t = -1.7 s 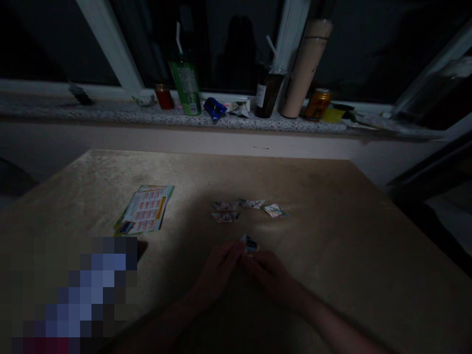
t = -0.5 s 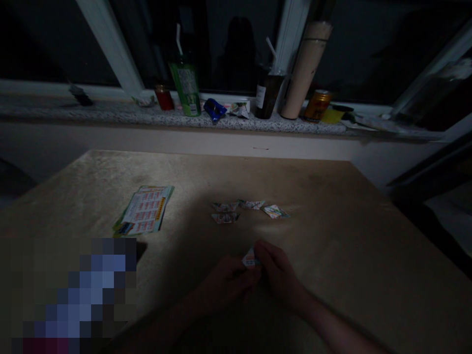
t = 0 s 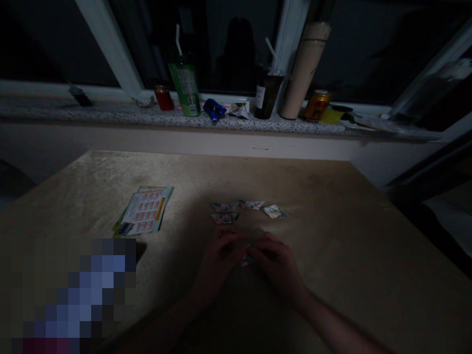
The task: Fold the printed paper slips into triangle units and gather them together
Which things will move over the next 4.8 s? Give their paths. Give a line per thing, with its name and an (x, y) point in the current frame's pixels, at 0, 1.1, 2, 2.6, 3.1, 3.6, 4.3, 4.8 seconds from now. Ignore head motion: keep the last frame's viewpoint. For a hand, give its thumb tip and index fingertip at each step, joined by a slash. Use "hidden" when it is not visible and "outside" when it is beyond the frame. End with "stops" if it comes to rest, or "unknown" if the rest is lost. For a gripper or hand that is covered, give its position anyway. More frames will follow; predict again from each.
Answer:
folded printed paper unit: (246, 258) (248, 261) (249, 253) (252, 251) (248, 246) (245, 245) (247, 251) (246, 258)
left hand: (244, 246)/(248, 242) (244, 245)/(245, 253) (236, 244)/(246, 246) (245, 251)/(242, 253) (251, 252)/(234, 250) (245, 244)/(229, 243) (250, 250)/(248, 270) (255, 259)/(250, 285)
right hand: (248, 249)/(248, 256) (248, 252)/(247, 261) (257, 240)/(256, 248) (260, 238)/(261, 246) (264, 237)/(265, 244) (264, 237)/(264, 244) (254, 247)/(256, 265) (253, 252)/(255, 274)

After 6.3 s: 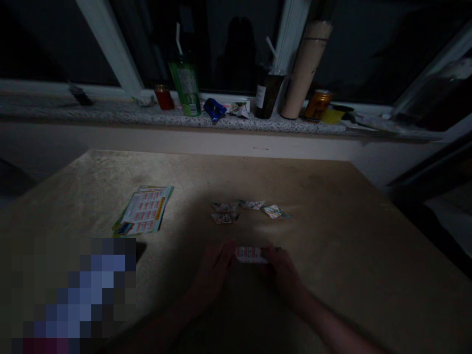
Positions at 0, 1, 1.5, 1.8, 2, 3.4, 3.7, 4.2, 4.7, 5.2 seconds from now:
folded printed paper unit: (251, 255) (250, 247) (245, 243) (248, 239) (248, 235) (255, 229) (255, 225) (257, 217) stops
left hand: (235, 240)/(235, 263) (249, 249)/(253, 271) (230, 228)/(250, 237) (232, 231)/(247, 227) (233, 232)/(247, 223) (235, 240)/(237, 224) (240, 243)/(238, 220) (249, 243)/(251, 219) (250, 246)/(254, 222) (251, 248)/(252, 222)
right hand: (263, 244)/(264, 268) (268, 236)/(259, 242) (261, 242)/(257, 244) (261, 241)/(259, 232) (265, 241)/(261, 228) (269, 233)/(268, 227) (273, 227)/(269, 224) (272, 216)/(269, 215) (269, 216)/(266, 216) (269, 215)/(265, 217)

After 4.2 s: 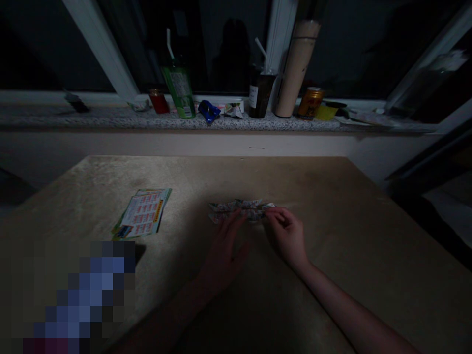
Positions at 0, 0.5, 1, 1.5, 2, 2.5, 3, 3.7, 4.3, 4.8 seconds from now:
left hand: (246, 241)/(247, 218) (248, 245)/(250, 220) (249, 246)/(248, 221) (250, 249)/(250, 224) (249, 247)/(254, 225) (250, 258)/(260, 248) (229, 278)/(241, 269) (190, 271)/(196, 249) (170, 269)/(166, 253) (163, 264)/(161, 248)
right hand: (268, 214)/(265, 213) (265, 214)/(263, 214) (265, 213)/(262, 215) (265, 213)/(262, 215) (263, 215)/(263, 213) (261, 227)/(260, 224) (241, 257)/(233, 254) (209, 271)/(195, 251) (173, 255)/(163, 246) (160, 239)/(145, 225)

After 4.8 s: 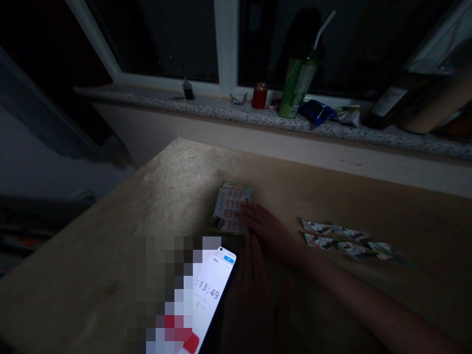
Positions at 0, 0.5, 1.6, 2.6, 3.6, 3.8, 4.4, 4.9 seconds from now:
printed paper slip with green border: (233, 208) (235, 212) (286, 269) (342, 318) (371, 329) (367, 328) (364, 325) (374, 308)
left hand: (283, 278)/(275, 256) (284, 281)/(277, 258) (309, 339)/(299, 270) outside/(350, 313) outside/(371, 312) outside/(365, 308) (325, 341)/(352, 299) (347, 345)/(347, 276)
right hand: (250, 236)/(238, 218) (256, 238)/(242, 231) (312, 311)/(293, 294) outside/(354, 353) outside/(376, 337) outside/(372, 329) outside/(368, 327) (402, 329)/(385, 319)

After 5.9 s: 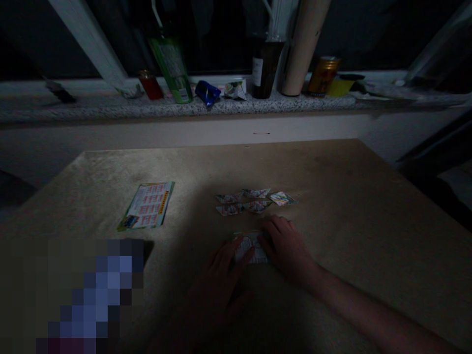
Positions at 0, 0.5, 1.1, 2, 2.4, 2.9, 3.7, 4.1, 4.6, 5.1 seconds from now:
left hand: (246, 288)/(254, 251) (264, 302)/(264, 257) (260, 295)/(267, 256) (262, 299)/(265, 255) (268, 314)/(265, 255) (273, 308)/(261, 252) (258, 312)/(251, 264) (237, 294)/(250, 264) (241, 298)/(256, 265) (249, 300)/(255, 262)
right hand: (262, 235)/(259, 231) (262, 235)/(260, 232) (263, 235)/(260, 232) (262, 233)/(259, 230) (261, 236)/(257, 229) (278, 304)/(266, 262) (273, 302)/(264, 260) (254, 315)/(251, 265) (252, 319)/(251, 264) (250, 322)/(251, 264)

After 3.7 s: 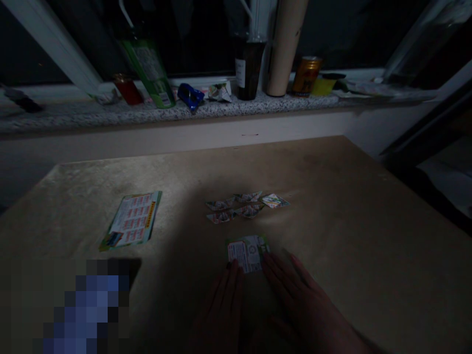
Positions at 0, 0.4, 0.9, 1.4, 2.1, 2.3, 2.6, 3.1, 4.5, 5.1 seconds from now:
printed paper slip with green border: (249, 254) (249, 253) (248, 252) (248, 252) (249, 254) (249, 255) (248, 254) (250, 256) (250, 270) (249, 273)
left hand: (256, 324)/(246, 275) (234, 307)/(245, 274) (238, 312)/(250, 276) (246, 312)/(250, 273) (254, 325)/(244, 276) (257, 328)/(246, 276) (260, 329)/(244, 276) (252, 320)/(245, 276) (237, 283)/(240, 252) (245, 305)/(248, 262)
right hand: (271, 311)/(259, 269) (252, 328)/(246, 275) (251, 333)/(246, 274) (248, 337)/(246, 274) (262, 313)/(252, 274) (267, 312)/(252, 273) (277, 308)/(263, 270) (272, 311)/(263, 271) (269, 340)/(245, 307) (271, 302)/(248, 277)

